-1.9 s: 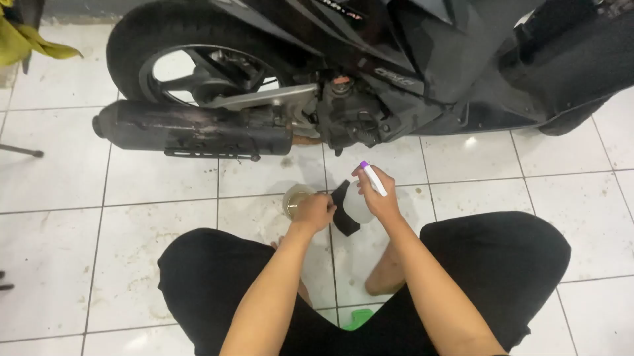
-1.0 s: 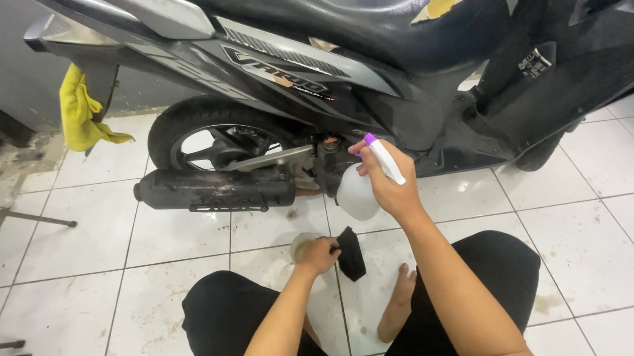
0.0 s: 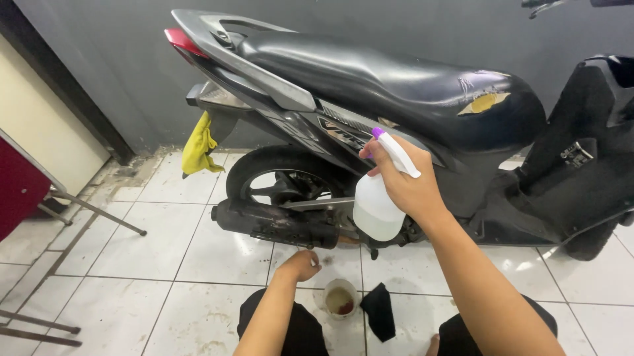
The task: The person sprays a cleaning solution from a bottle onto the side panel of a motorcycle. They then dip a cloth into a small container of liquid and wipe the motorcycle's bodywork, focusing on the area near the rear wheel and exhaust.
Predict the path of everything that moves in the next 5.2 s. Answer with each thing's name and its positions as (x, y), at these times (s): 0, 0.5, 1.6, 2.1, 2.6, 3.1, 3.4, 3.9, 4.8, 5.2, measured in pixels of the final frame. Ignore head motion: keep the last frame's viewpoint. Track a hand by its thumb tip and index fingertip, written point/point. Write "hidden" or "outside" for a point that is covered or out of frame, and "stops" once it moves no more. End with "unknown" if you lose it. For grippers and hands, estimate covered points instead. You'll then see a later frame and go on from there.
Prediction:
white spray bottle with purple nozzle: (382, 196) (367, 203) (361, 200) (363, 194) (365, 201) (383, 210) (397, 217) (430, 231) (421, 258) (391, 244)
left hand: (318, 266)/(316, 263) (316, 268)/(307, 265) stops
right hand: (374, 140)/(363, 152) (339, 146)/(340, 163) (337, 142)/(337, 157) (340, 135)/(341, 150) (342, 141)/(344, 159) (371, 152)/(370, 171) (389, 158)/(385, 179) (436, 171)/(427, 189) (415, 204)/(410, 218) (382, 194)/(379, 210)

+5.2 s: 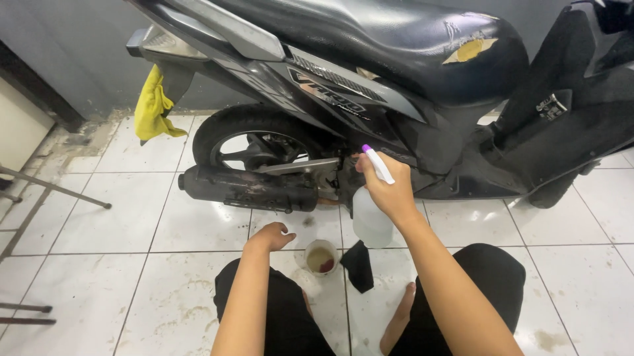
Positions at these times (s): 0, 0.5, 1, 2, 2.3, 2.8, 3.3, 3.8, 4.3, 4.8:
white spray bottle with purple nozzle: (373, 206) (328, 183) (294, 164) (386, 210) (394, 216) (400, 223) (396, 222) (375, 191) (384, 208) (396, 236)
right hand: (363, 153)/(361, 170) (303, 130)/(304, 150) (255, 104)/(260, 126) (392, 161)/(384, 174) (401, 167)/(394, 182) (409, 172)/(402, 187) (401, 172)/(395, 186) (377, 142)/(370, 150) (383, 164)/(379, 173) (394, 196)/(390, 204)

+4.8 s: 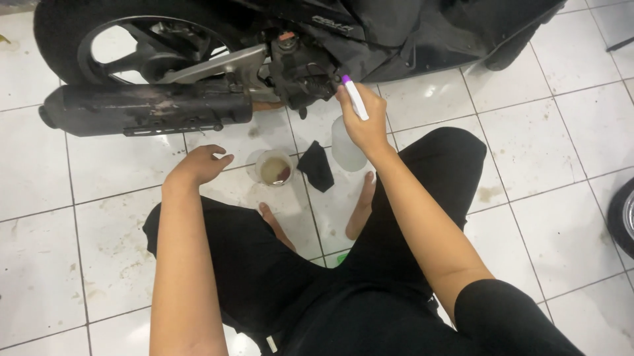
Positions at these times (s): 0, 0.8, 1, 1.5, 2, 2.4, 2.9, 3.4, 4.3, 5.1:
white spray bottle with purple nozzle: (351, 133) (351, 160) (346, 159) (344, 162) stops
small magenta cloth: (282, 175) (282, 175) (282, 175) (282, 175) (282, 175) (282, 175) hidden hidden hidden (262, 178)
small thin metal blade: hidden (223, 160) (223, 161) (221, 159) (219, 157) (232, 168) (237, 168) (231, 154) stops
left hand: (229, 159)/(221, 154) (235, 165)/(226, 158) (235, 165)/(227, 159) (233, 164)/(225, 158) (225, 163)/(225, 154) (223, 168)/(226, 164) (230, 171)/(230, 170) (230, 162)/(230, 163) (230, 155)/(229, 157) (228, 155)/(228, 150)
right hand: (341, 84)/(338, 96) (341, 129)/(342, 135) (339, 134)/(344, 135) (332, 162)/(347, 150) (337, 212)/(345, 205) (289, 194)/(289, 190) (272, 179)/(271, 179) (252, 173)/(259, 170) (255, 171)/(257, 172) (263, 179)/(259, 171)

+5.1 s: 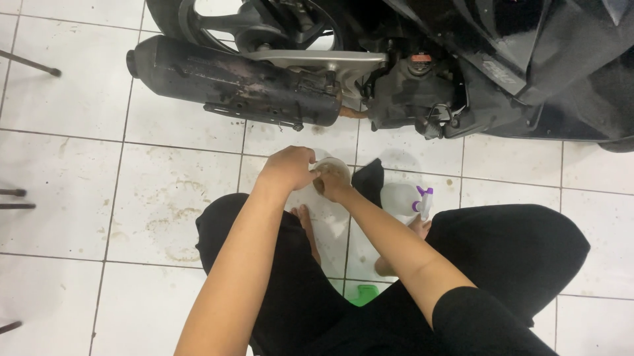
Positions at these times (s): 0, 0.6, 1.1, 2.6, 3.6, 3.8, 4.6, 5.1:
small magenta cloth: (319, 184) (336, 185) (348, 187) (345, 187) (367, 171) (380, 156) (510, 63) outside
left hand: (313, 171)/(311, 162) (317, 179)/(319, 178) (337, 191)/(341, 183) (330, 195)/(331, 195) (348, 203)/(342, 198) (347, 199)/(343, 195) (353, 205)/(348, 197) (354, 206)/(349, 200)
right hand: (321, 187)/(318, 175) (329, 190)/(329, 177) (344, 186)/(343, 178) (344, 195)/(344, 184) (361, 188)/(374, 169) (370, 179)/(389, 154) (503, 113)/(572, 47) unknown

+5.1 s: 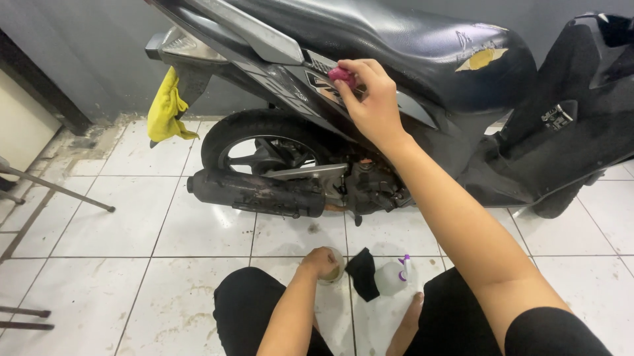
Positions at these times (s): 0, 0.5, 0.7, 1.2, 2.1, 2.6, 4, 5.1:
small magenta cloth: (342, 76) (332, 72) (330, 69) (330, 56) (308, 47) (334, 68) (330, 65) (319, 60)
small thin metal blade: hidden hidden (342, 254) hidden hidden hidden hidden (317, 215)
left hand: (338, 262)/(335, 262) (333, 262)/(334, 259) (347, 257)/(345, 253) (326, 242)/(324, 233) (320, 246)/(317, 236) (322, 250)/(317, 237) (334, 227)/(334, 216) (325, 217)/(325, 210)
right hand: (338, 81)/(335, 68) (329, 81)/(326, 67) (325, 78)/(323, 64) (328, 61)/(331, 55) (310, 52)/(310, 44) (337, 74)/(334, 65) (332, 69)/(328, 62) (323, 62)/(317, 57)

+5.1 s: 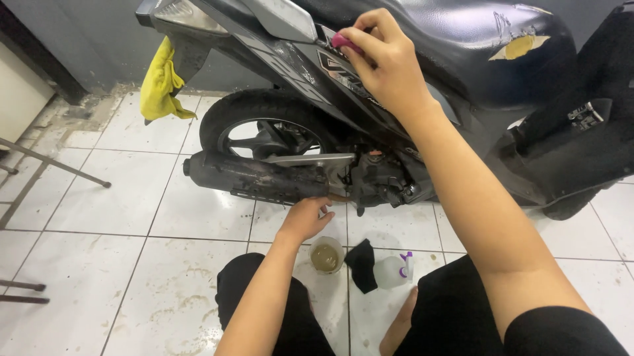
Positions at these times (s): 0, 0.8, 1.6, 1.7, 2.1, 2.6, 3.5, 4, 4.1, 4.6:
small magenta cloth: (342, 42) (402, 68) (350, 46) (339, 39) (356, 53) (407, 69) (376, 68) (351, 47) (376, 60) (325, 32)
small thin metal blade: (323, 211) (330, 214) (327, 217) (325, 218) (327, 220) (325, 220) (326, 220) (323, 222) stops
left hand: (332, 214)/(332, 206) (337, 219)/(336, 210) (332, 222)/(329, 216) (330, 223)/(329, 218) (330, 225)/(330, 217) (329, 225)/(328, 217) (330, 227)/(329, 219) (326, 228)/(325, 221) (327, 229)/(327, 221) (322, 228)/(321, 221)
right hand: (345, 44)/(340, 37) (405, 70)/(404, 62) (353, 50)/(351, 41) (339, 43)/(337, 37) (361, 56)/(358, 46) (411, 72)/(410, 63) (380, 69)/(376, 60) (353, 49)/(350, 41) (380, 63)/(377, 56) (330, 34)/(324, 27)

